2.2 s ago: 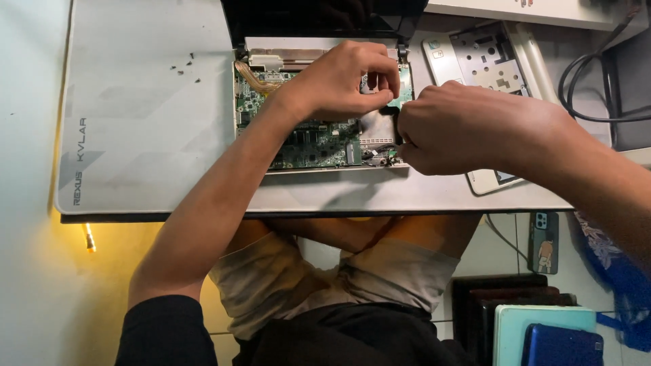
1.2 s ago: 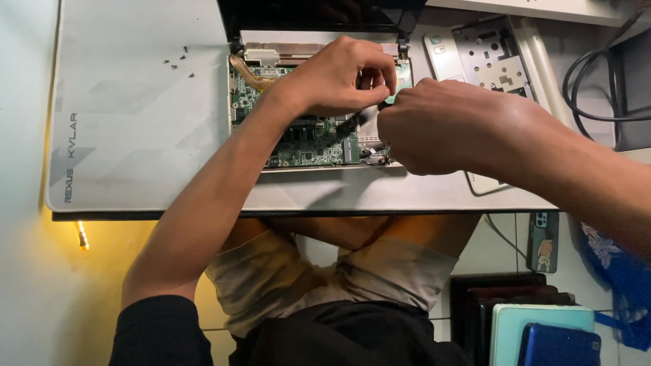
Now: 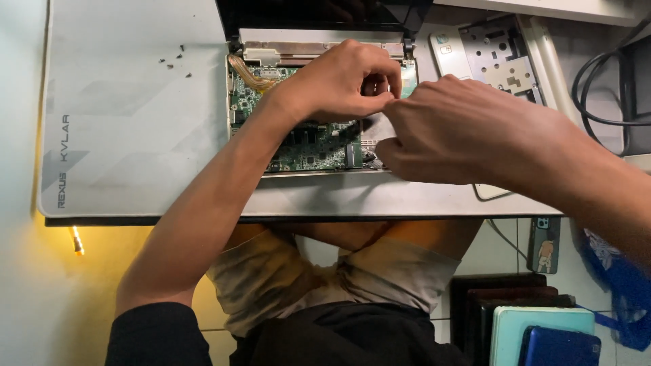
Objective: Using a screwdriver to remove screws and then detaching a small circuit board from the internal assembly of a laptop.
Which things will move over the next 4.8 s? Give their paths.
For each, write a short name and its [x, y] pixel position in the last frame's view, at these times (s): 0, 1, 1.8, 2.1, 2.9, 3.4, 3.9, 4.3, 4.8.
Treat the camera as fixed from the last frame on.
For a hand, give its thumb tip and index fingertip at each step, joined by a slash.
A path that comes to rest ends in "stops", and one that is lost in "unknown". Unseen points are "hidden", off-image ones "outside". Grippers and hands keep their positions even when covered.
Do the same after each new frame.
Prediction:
orange and black screwdriver: hidden [428, 143] [417, 147] [415, 146] [412, 149] [409, 147] [398, 146] [407, 145] [418, 144]
left hand: [390, 98]/[390, 101] [388, 101]/[391, 108] [388, 97]/[392, 103] [389, 97]/[392, 104] [385, 102]/[389, 107] [385, 103]/[390, 108] [385, 157]/[395, 146] [392, 164]/[403, 159] [393, 167]/[398, 161]
right hand: [398, 149]/[436, 149] [413, 153]/[447, 159] [412, 153]/[438, 155] [410, 156]/[435, 154] [409, 157]/[456, 161] [416, 153]/[446, 158] [395, 157]/[406, 150] [401, 160]/[470, 176] [405, 150]/[468, 164]

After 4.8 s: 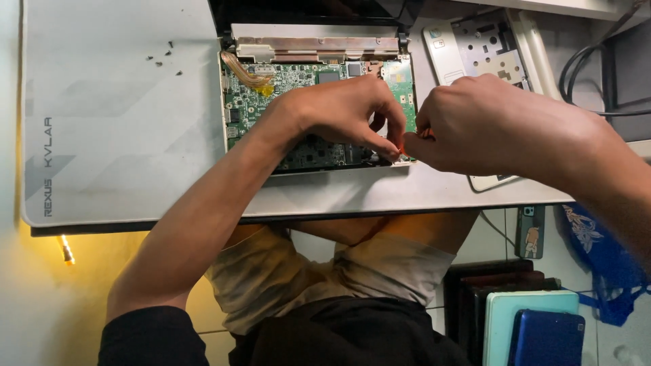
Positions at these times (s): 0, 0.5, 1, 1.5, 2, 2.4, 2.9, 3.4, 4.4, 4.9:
orange and black screwdriver: [419, 138] [419, 141] [415, 147] [431, 135] [422, 139] [423, 138] [419, 136] [418, 139] [401, 135] [393, 133]
left hand: [394, 161]/[398, 155] [379, 131]/[398, 145] [381, 131]/[397, 146] [386, 134]/[392, 142] [388, 127]/[397, 133] [392, 129]/[405, 134] [388, 128]/[386, 132] [387, 134]/[386, 135] [387, 135]/[386, 133] [391, 130]/[383, 122]
right hand: [406, 144]/[469, 157] [400, 144]/[469, 165] [413, 159]/[451, 156] [409, 134]/[439, 113] [399, 147]/[393, 120] [401, 141]/[377, 85] [408, 144]/[392, 113] [412, 146]/[402, 125] [404, 152]/[386, 108] [382, 162]/[404, 115]

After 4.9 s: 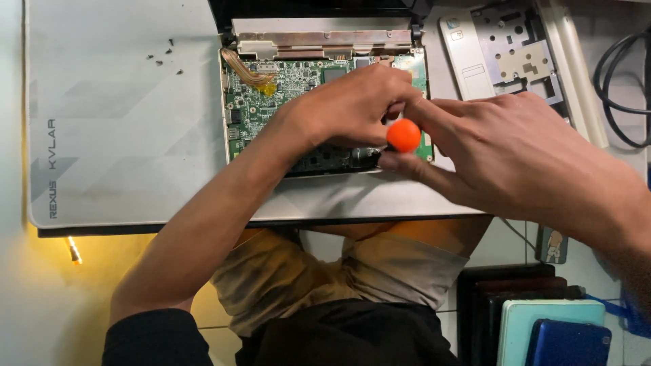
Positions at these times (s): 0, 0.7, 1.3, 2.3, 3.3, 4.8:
orange and black screwdriver: [403, 137] [439, 143] [432, 145] [423, 135] stops
left hand: [403, 132]/[394, 123] [413, 87]/[397, 95] [409, 86]/[390, 94] [416, 94]/[400, 98] [409, 89]/[410, 88] [391, 143]/[402, 140]
right hand: [390, 170]/[416, 117] [406, 159]/[464, 146] [414, 155]/[449, 145] [422, 147]/[432, 123] [424, 145]/[427, 121] [429, 145]/[409, 116]

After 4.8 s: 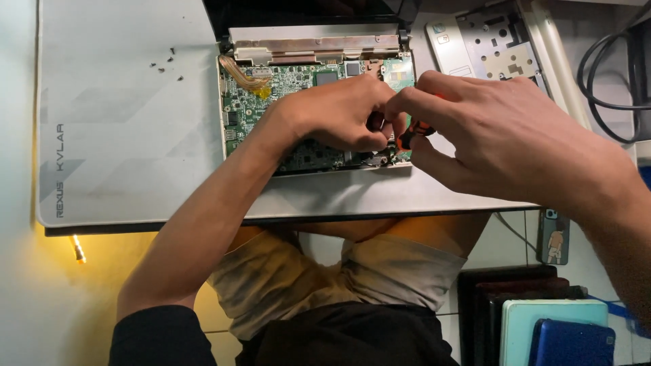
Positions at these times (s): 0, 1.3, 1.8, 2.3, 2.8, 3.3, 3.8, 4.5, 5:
orange and black screwdriver: [413, 132] [418, 124] [421, 127] [410, 127] [417, 127] [425, 131] [561, 54] [587, 13] [375, 83]
small metal screwdriver bit: hidden hidden hidden hidden hidden hidden [464, 83] [415, 112] [382, 132]
left hand: [381, 141]/[392, 139] [387, 148]/[387, 142] [396, 143]/[400, 148] [406, 158]/[386, 141] [390, 156]/[378, 140] [394, 164]/[398, 154] [413, 121]/[420, 118] [378, 90]/[383, 83] [165, 89]/[169, 89]
right hand: [414, 140]/[395, 114] [389, 137]/[410, 118] [390, 124]/[416, 112] [392, 141]/[405, 116] [395, 122]/[423, 118] [405, 134]/[429, 119] [574, 25]/[582, 24] outside/[570, 12] [366, 80]/[349, 62]

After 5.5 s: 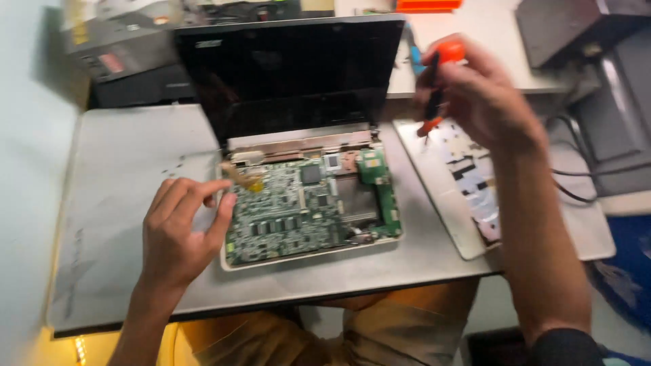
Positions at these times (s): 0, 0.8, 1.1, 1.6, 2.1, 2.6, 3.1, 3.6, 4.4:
orange and black screwdriver: [438, 89] [543, 42] [472, 71] [467, 73] [473, 78] [370, 160] [382, 143] [348, 145] [330, 158]
small metal screwdriver bit: [425, 141] hidden hidden hidden hidden hidden hidden [309, 128] hidden
left hand: [229, 194]/[230, 187] [365, 154]/[360, 166] [370, 174]/[362, 181] [367, 175]/[356, 186] [366, 157]/[367, 159] [338, 156]/[333, 159] [308, 144]/[296, 151] [314, 149]/[318, 138] [314, 151]/[326, 140]
right hand: [442, 69]/[429, 63] [524, 37]/[525, 25] [456, 72]/[453, 65] [451, 69]/[451, 67] [430, 69]/[430, 69] [339, 159]/[336, 153] [372, 128]/[363, 142] [346, 154]/[330, 129] [340, 157]/[323, 163]

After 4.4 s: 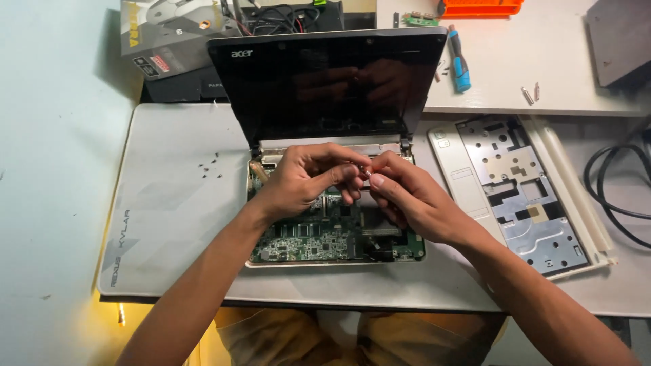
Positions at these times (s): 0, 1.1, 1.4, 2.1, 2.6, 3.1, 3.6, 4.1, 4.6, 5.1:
orange and black screwdriver: [370, 177] [359, 163] [363, 171] [371, 175] [391, 153] [419, 153] [587, 86] [582, 86] [398, 158] [377, 173]
small metal screwdriver bit: hidden hidden hidden hidden hidden hidden hidden [518, 101] [502, 102] [502, 102]
left hand: [355, 169]/[369, 159] [347, 155]/[355, 141] [348, 162]/[358, 155] [349, 163]/[354, 160] [264, 153]/[269, 152] [336, 191]/[340, 179] [500, 78]/[493, 77] [524, 109]/[520, 83] [380, 151]/[377, 127] [371, 163]/[367, 128]
right hand: [380, 178]/[362, 180] [368, 161]/[356, 169] [373, 171]/[358, 176] [380, 171]/[361, 181] [398, 156]/[395, 163] [425, 157]/[421, 161] [604, 77]/[578, 91] [597, 84]/[570, 97] [400, 163]/[381, 160] [375, 173]/[360, 175]

